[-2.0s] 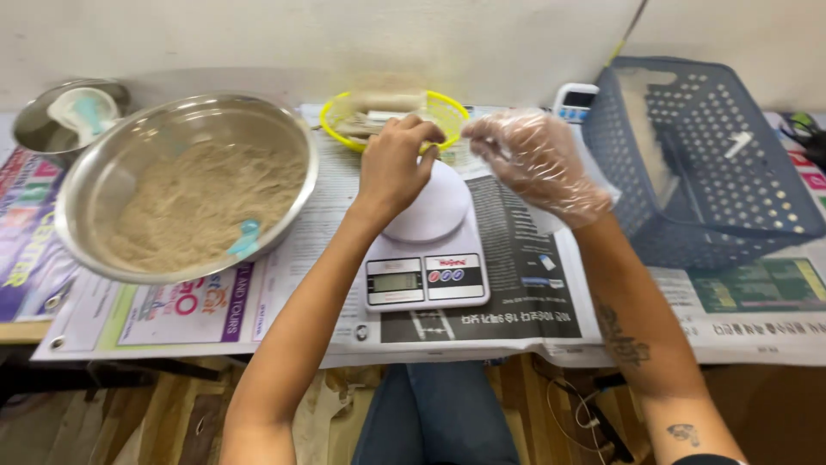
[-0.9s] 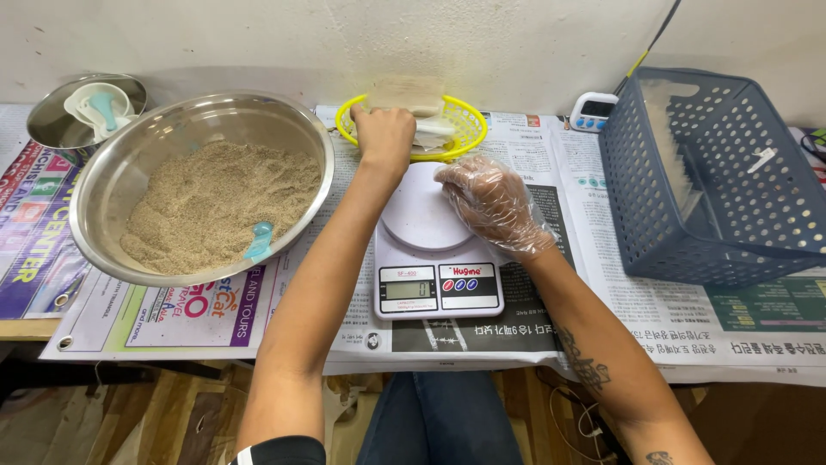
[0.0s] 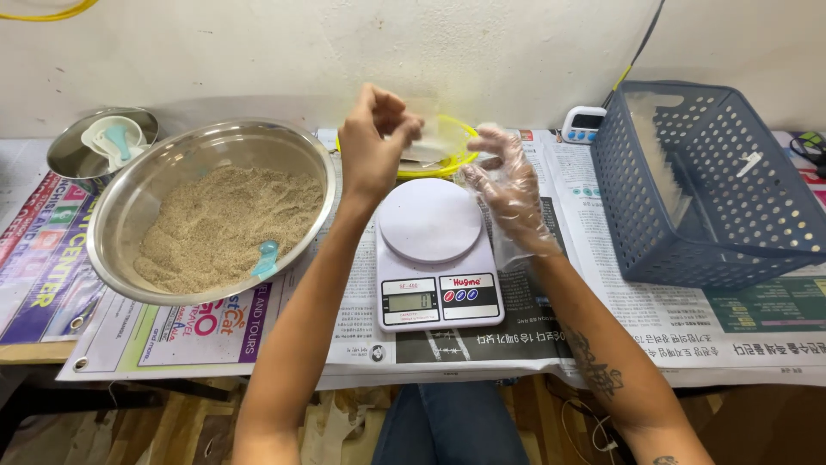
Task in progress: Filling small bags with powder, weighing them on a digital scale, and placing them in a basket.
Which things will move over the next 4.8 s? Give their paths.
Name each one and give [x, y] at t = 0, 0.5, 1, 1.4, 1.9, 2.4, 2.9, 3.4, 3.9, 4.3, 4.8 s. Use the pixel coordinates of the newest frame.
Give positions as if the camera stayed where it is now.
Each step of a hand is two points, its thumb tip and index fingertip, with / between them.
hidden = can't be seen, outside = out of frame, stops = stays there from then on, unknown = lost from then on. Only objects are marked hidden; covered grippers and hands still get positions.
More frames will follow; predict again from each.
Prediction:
small clear plastic bag: [426, 134] [440, 162] [426, 188] [426, 183] [417, 183] [425, 185] [423, 189] [421, 189] [417, 199] [410, 207] [403, 198]
left hand: [421, 123]/[403, 113] [416, 165]/[416, 157] [408, 164]/[408, 191] [427, 181]/[429, 172] [420, 181]/[405, 186] [433, 187]/[415, 196] [435, 190]/[414, 204] [427, 197]/[420, 183] [411, 193]/[410, 194] [401, 199]/[401, 198] [413, 193]/[395, 197]
right hand: [463, 168]/[479, 131] [467, 164]/[472, 160] [440, 193]/[445, 186] [448, 176]/[458, 179] [433, 191]/[425, 176] [436, 181]/[431, 181] [425, 185]/[422, 177] [430, 191]/[426, 185] [421, 206]/[420, 211] [413, 221]/[395, 206] [422, 215]/[412, 201]

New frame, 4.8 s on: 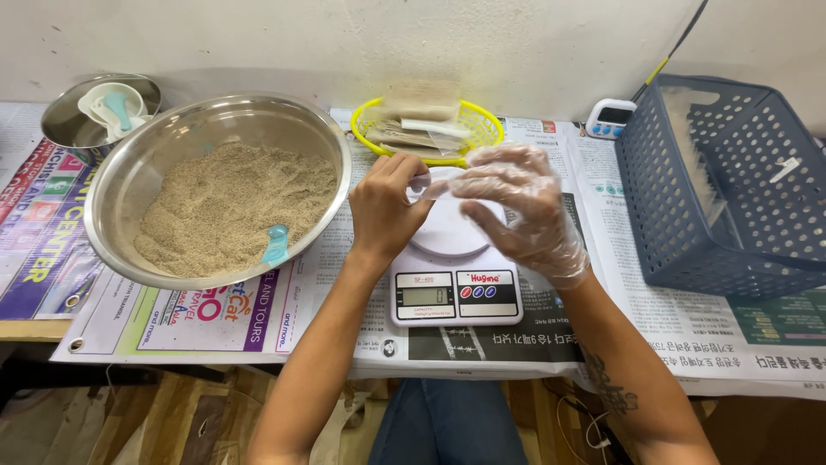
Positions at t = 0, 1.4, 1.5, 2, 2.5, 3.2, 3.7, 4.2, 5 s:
small clear plastic bag: [435, 187] [190, 153] [191, 152] [195, 155] [200, 156] [208, 159] [195, 152] [213, 163] [220, 163]
light blue measuring spoon: [276, 245] [276, 159] [297, 158] [300, 198] [300, 116] [214, 153] [274, 99] [292, 203] [297, 127]
left hand: [443, 182]/[423, 185] [181, 155]/[157, 157] [180, 156]/[159, 156] [187, 161]/[162, 160] [194, 166]/[169, 158] [201, 171]/[186, 170] [201, 171]/[186, 168] [210, 182]/[192, 173] [213, 187]/[200, 176]
right hand: [459, 207]/[448, 191] [261, 129]/[285, 148] [290, 132]/[288, 140] [310, 164]/[292, 181] [335, 94]/[318, 101] [231, 133]/[215, 147] [291, 49]/[287, 77] [299, 183]/[283, 191] [326, 110]/[310, 110]

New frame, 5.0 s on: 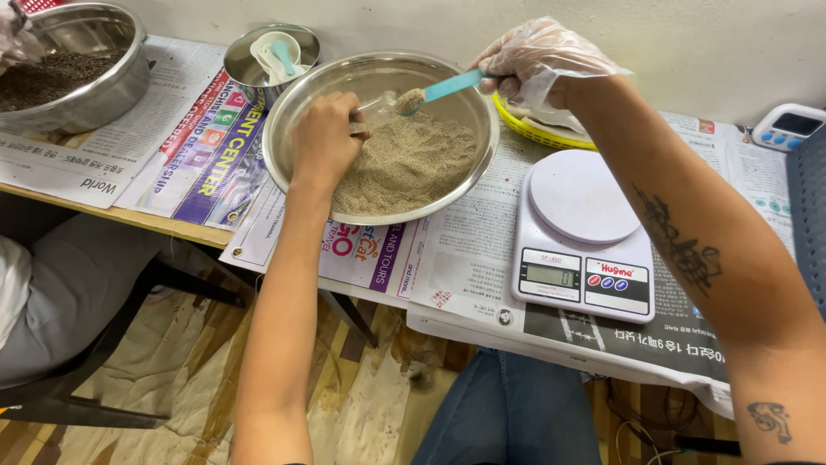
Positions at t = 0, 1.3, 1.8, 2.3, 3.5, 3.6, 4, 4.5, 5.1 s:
small clear plastic bag: [374, 114] [350, 108] [500, 105] [646, 122] [623, 166] [618, 164] [634, 183] [637, 184] [616, 177]
light blue measuring spoon: [445, 89] [421, 188] stops
left hand: [363, 135]/[357, 123] [348, 81]/[382, 88] [517, 70]/[554, 65] [632, 141]/[625, 115] [622, 177]/[612, 159] [624, 176]/[612, 164] [625, 190]/[612, 182] [630, 185]/[616, 181] [617, 164]/[609, 166]
right hand: [489, 74]/[474, 72] [456, 120]/[464, 138] [527, 145]/[529, 124] [617, 143]/[635, 132] [610, 166]/[618, 154] [616, 169]/[620, 151] [657, 142]/[642, 145] [645, 145]/[650, 136] [601, 182]/[606, 173]

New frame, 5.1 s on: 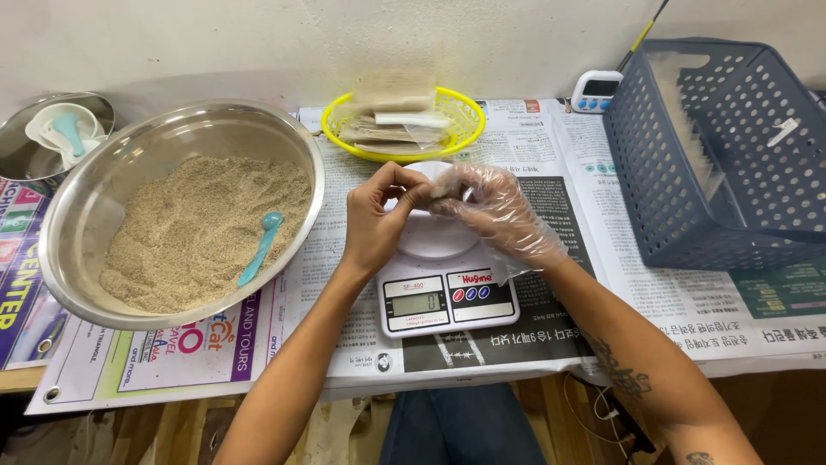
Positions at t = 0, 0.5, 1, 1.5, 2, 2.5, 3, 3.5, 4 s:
small clear plastic bag: [436, 196] [435, 194] [433, 198] [434, 210] [425, 208] [424, 184] [416, 198] [427, 196] [427, 202]
left hand: [433, 183]/[427, 186] [445, 205]/[428, 188] [440, 187]/[432, 185] [439, 186]/[429, 184] [428, 178]/[422, 183] [437, 187]/[425, 180] [416, 168]/[425, 173] [429, 183]/[440, 170] [440, 189]/[433, 155]
right hand: [421, 207]/[426, 195] [439, 179]/[441, 168] [423, 202]/[433, 195] [430, 187]/[433, 178] [426, 199]/[432, 192] [426, 199]/[429, 190] [417, 204]/[419, 200] [433, 197]/[435, 184] [431, 196]/[429, 187]

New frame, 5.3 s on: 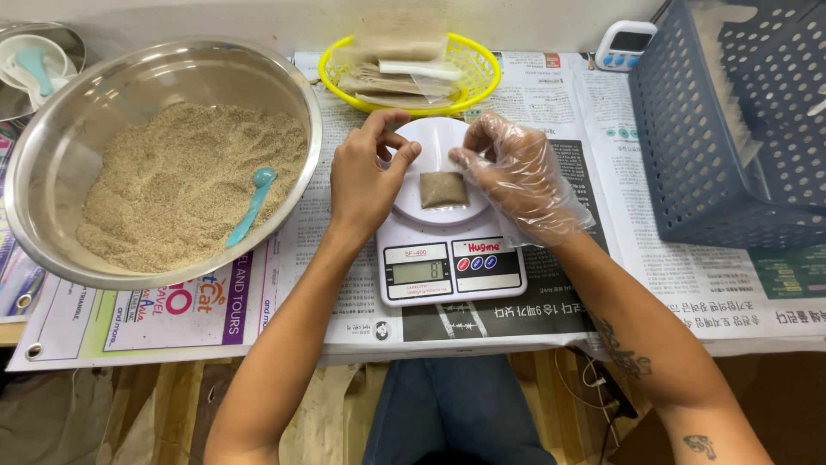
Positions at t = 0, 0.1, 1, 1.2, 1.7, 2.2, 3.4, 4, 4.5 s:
small clear plastic bag: [441, 178] [440, 175] [440, 175] [440, 175] [440, 175] [440, 175] [440, 175] [439, 166] [359, 127]
left hand: [419, 145]/[410, 117] [411, 137]/[402, 116] [405, 116]/[397, 112] [405, 119]/[396, 116] [401, 122]/[397, 129] [402, 122]/[400, 132] [407, 143]/[398, 157] [429, 136]/[429, 135] [367, 182]/[337, 125]
right hand: [451, 149]/[465, 150] [457, 136]/[472, 142] [475, 114]/[486, 127] [478, 118]/[485, 130] [481, 118]/[488, 131] [479, 119]/[487, 131] [482, 125]/[479, 127] [447, 149]/[462, 113] [353, 103]/[345, 95]

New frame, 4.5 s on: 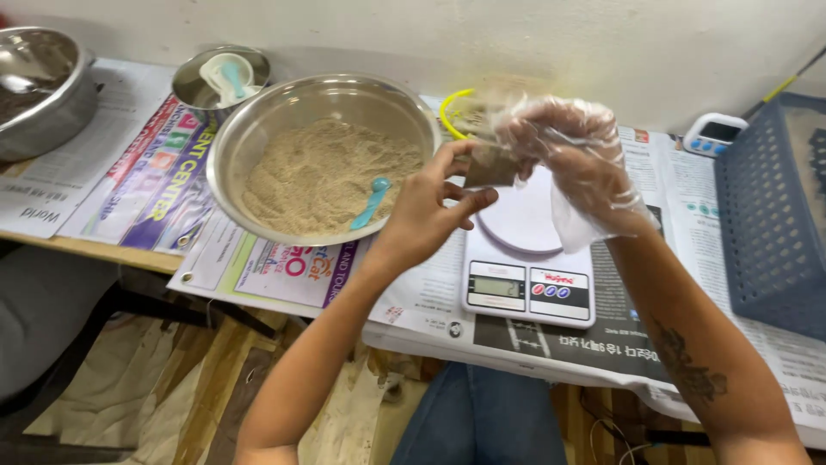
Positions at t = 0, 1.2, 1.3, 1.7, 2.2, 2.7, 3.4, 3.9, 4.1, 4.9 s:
small clear plastic bag: [493, 155] [287, 110] [294, 112] [303, 123] [311, 129] [325, 135] [338, 149] [345, 171] [350, 173] [334, 142]
light blue measuring spoon: [372, 204] [362, 157] [375, 157] [394, 168] [413, 152] [413, 60] [347, 144] [368, 163] [382, 163] [398, 111]
left hand: [497, 194]/[479, 151] [297, 123]/[288, 120] [304, 128]/[293, 122] [309, 132]/[296, 123] [319, 146]/[301, 128] [327, 161]/[323, 136] [323, 172]/[344, 146] [327, 174]/[346, 153] [327, 178]/[346, 165] [324, 155]/[326, 150]
right hand: [511, 135]/[505, 129] [353, 158]/[341, 145] [377, 152]/[357, 124] [449, 48]/[445, 11] [452, 141]/[448, 143] [450, 41]/[432, 46] [396, 122]/[353, 133] [390, 138]/[392, 152] [404, 137]/[393, 144] [434, 105]/[436, 109]

